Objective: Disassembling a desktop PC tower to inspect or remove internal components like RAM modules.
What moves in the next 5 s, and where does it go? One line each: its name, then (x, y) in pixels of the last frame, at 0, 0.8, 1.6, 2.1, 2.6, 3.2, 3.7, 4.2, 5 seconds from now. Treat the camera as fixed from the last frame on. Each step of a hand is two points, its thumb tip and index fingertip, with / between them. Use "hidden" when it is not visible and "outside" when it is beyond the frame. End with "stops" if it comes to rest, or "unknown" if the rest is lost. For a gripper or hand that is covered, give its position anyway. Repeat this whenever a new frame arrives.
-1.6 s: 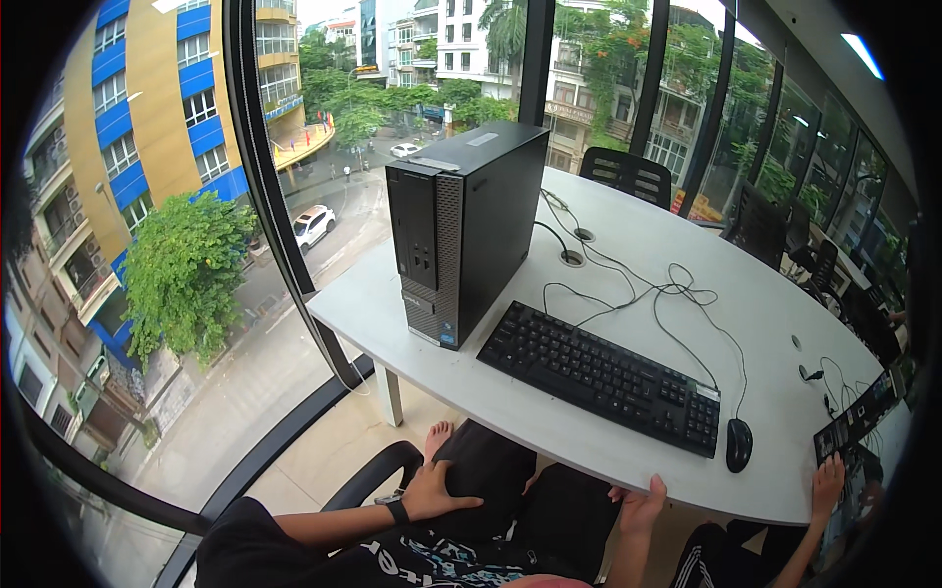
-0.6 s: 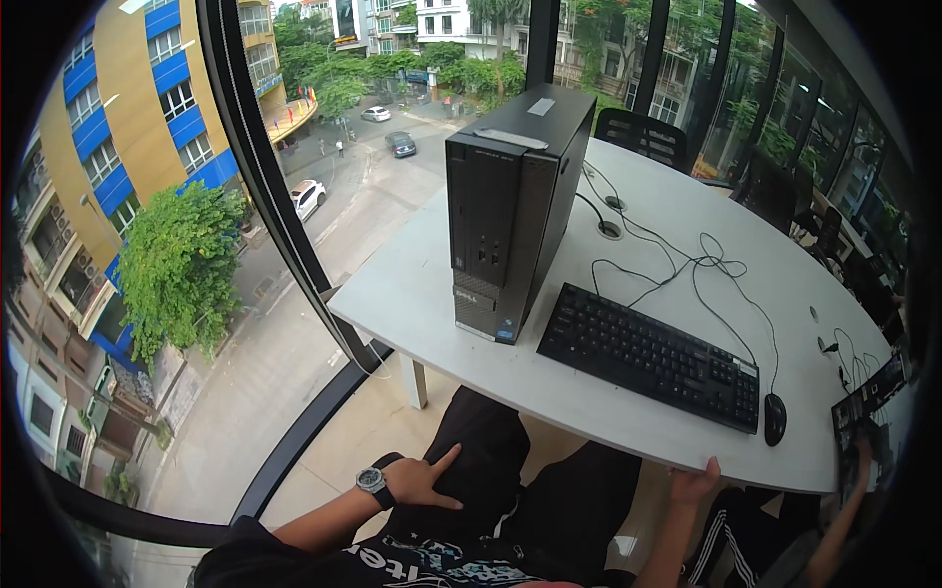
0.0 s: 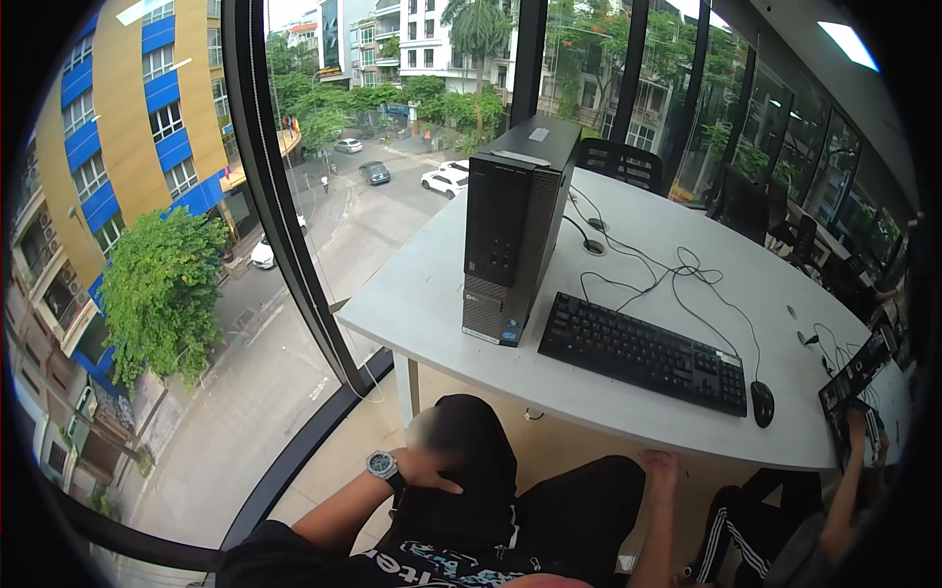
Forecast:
thick black power cable: (578, 229) (578, 229) (578, 229) (578, 229) (578, 229) (578, 229) (558, 381) (556, 390) (578, 229)
left hand: (462, 495)/(457, 455) (496, 413)/(492, 400) (490, 406)/(487, 393) (453, 402)/(445, 389) (481, 449)/(474, 436) (515, 441)/(514, 446) (522, 445)/(521, 440) (521, 432)/(519, 434) (485, 451)/(479, 442)
right hand: (675, 450)/(654, 448) (624, 464)/(629, 467) (632, 448)/(640, 449) (603, 418)/(614, 408) (598, 398)/(605, 396) (644, 306)/(643, 316) (631, 282)/(622, 295) (614, 301)/(617, 314) (583, 418)/(590, 413)

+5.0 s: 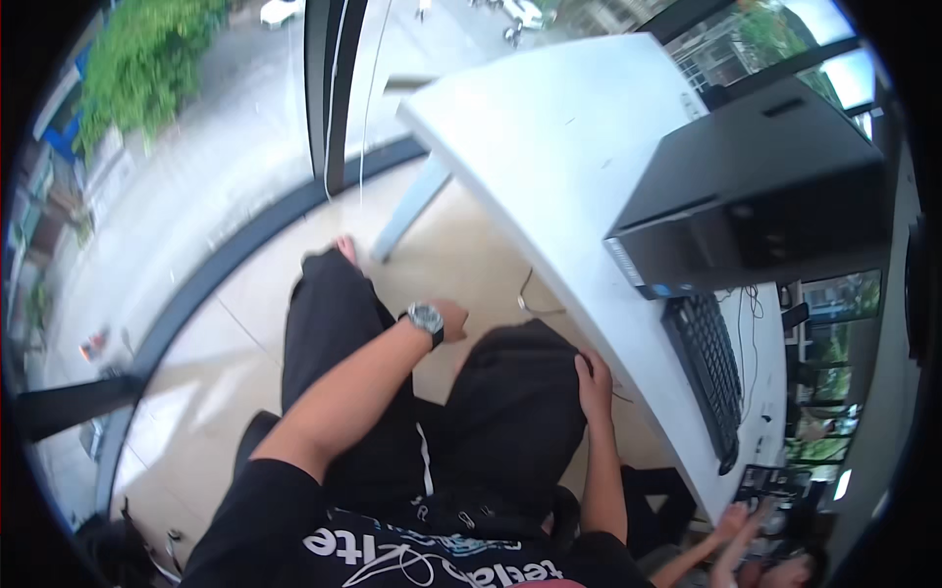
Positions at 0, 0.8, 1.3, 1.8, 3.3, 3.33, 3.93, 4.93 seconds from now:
black Dell desktop PC tower: (751, 198) (751, 198) (751, 198) (751, 198) (718, 157) (715, 156) (698, 116) (661, 75)
left hand: (456, 338)/(450, 321) (465, 404)/(467, 393) (521, 389)/(532, 376) (536, 418)/(535, 404) (743, 252)/(819, 213) (746, 252)/(822, 215) (705, 148)/(709, 42) outside
right hand: (576, 354)/(582, 350) (573, 372)/(580, 363) (594, 381)/(600, 374) (601, 386)/(614, 376) (721, 134)/(684, 110) (718, 134)/(681, 110) (732, 152)/(703, 131) (715, 198)/(716, 177)

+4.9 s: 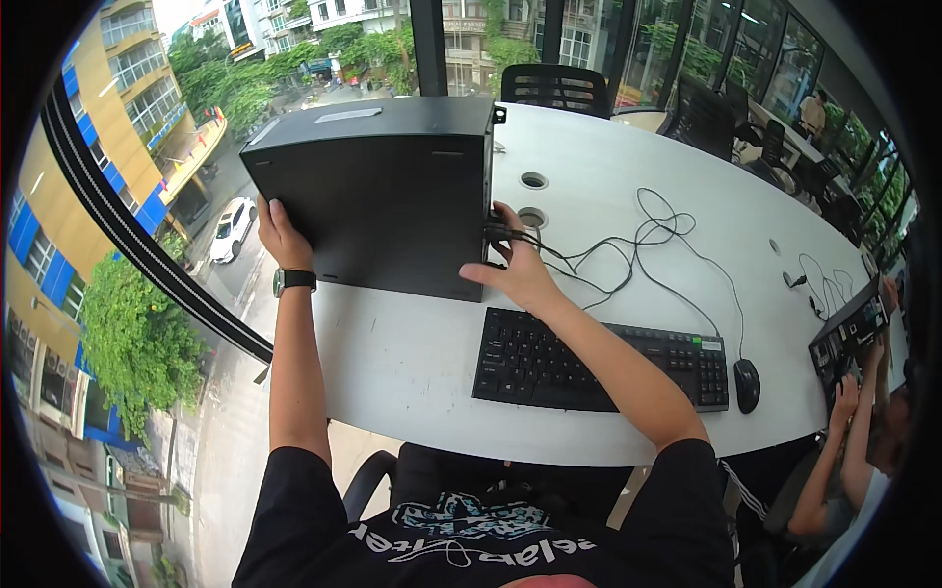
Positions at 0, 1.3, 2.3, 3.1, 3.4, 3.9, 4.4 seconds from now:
black Dell desktop PC tower: (375, 198) (380, 200) (381, 194) (377, 193) (370, 189) (373, 189) (358, 189)
black keyboard USB cable: (596, 279) (596, 279) (596, 279) (596, 279) (614, 262) (624, 282) (613, 291)
left hand: (271, 201)/(270, 184) (263, 213)/(287, 197) (261, 217)/(278, 202) (257, 220)/(270, 206) (259, 214)/(276, 199) (256, 217)/(270, 204) (241, 221)/(248, 211)
right hand: (467, 254)/(487, 209) (542, 279)/(530, 273) (597, 131)/(605, 134) (521, 210)/(522, 208) (485, 237)/(495, 235) (725, 250)/(723, 250) (685, 325)/(686, 320)

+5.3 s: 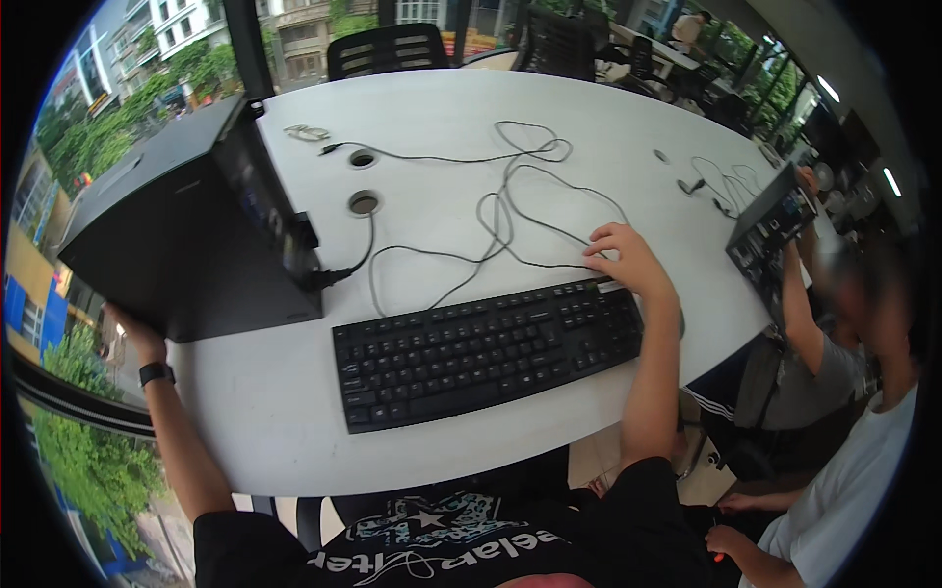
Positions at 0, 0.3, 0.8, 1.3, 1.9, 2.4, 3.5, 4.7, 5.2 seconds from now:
black Dell desktop PC tower: (194, 228) (200, 227) (188, 247) (196, 245) (199, 245) (196, 247) (201, 238) stops
thick black power cable: (353, 269) (353, 269) (354, 265) (352, 265) (351, 269) (360, 266) (388, 234) (396, 240) (401, 235)
black keyboard USB cable: (483, 259) (471, 274) stops
left hand: (106, 306)/(117, 283) (66, 302)/(58, 275) (245, 142)/(239, 115) (245, 142)/(248, 123) (247, 145)/(251, 124) (246, 143)/(249, 122) (230, 140)/(239, 117) stops
right hand: (592, 261)/(591, 255) (504, 237)/(499, 229) (336, 289)/(354, 278) (343, 292)/(358, 276) (350, 290)/(363, 271) (366, 276)/(374, 263) (413, 244)/(381, 227) (397, 228)/(394, 224) (403, 221)/(393, 223)

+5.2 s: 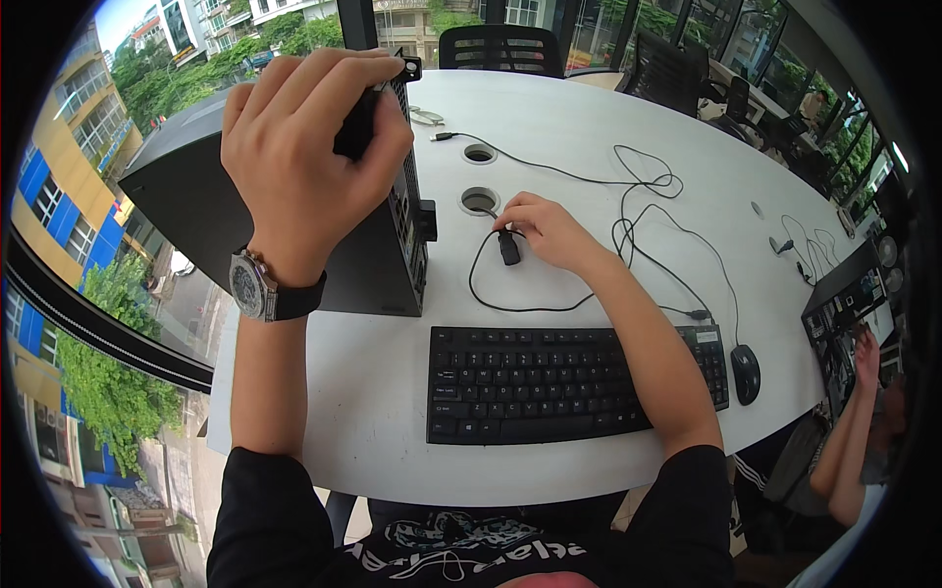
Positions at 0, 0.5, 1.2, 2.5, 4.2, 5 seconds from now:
left hand: (377, 92)/(396, 72) (377, 90)/(395, 73) (381, 91)/(396, 75) (380, 90)/(397, 78) (380, 90)/(398, 78) (392, 105)/(399, 80)

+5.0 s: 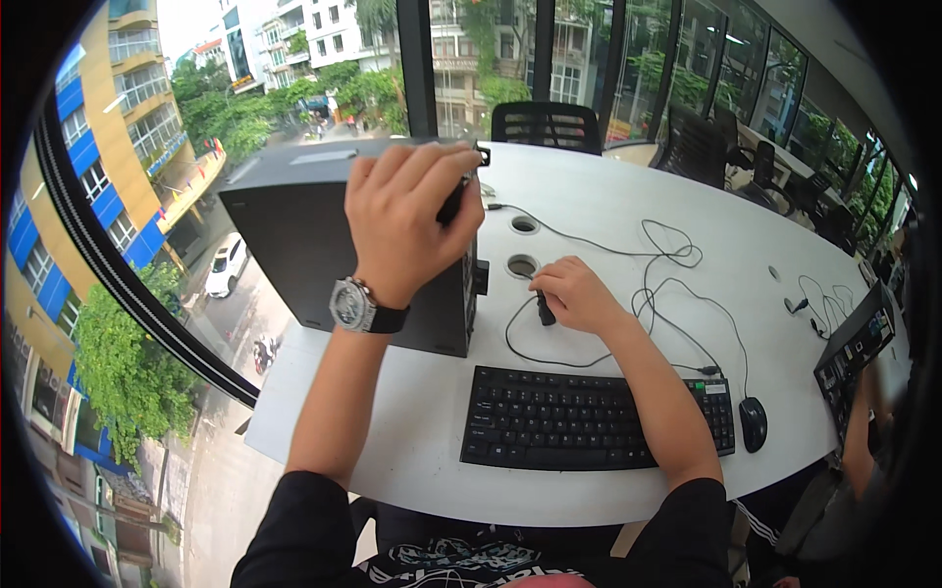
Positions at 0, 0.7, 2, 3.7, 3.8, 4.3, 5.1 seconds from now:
black Dell desktop PC tower: (356, 243) (370, 243) (378, 230) (380, 247) (377, 250) (369, 261) (381, 234)
thick black power cable: (543, 303) (529, 346) hidden hidden hidden (490, 313) (490, 313)
left hand: (466, 180)/(474, 162) (301, 407)/(270, 365) (284, 414)/(274, 434) (314, 314)/(258, 271) (305, 324)/(253, 276) (278, 346)/(326, 330) (370, 202)/(408, 203)
right hand: (551, 292)/(538, 290) (524, 268)/(516, 248) (485, 265)/(505, 217) (498, 149)/(473, 153) (490, 148)/(464, 153) (471, 163)/(441, 179) (256, 405)/(221, 381)

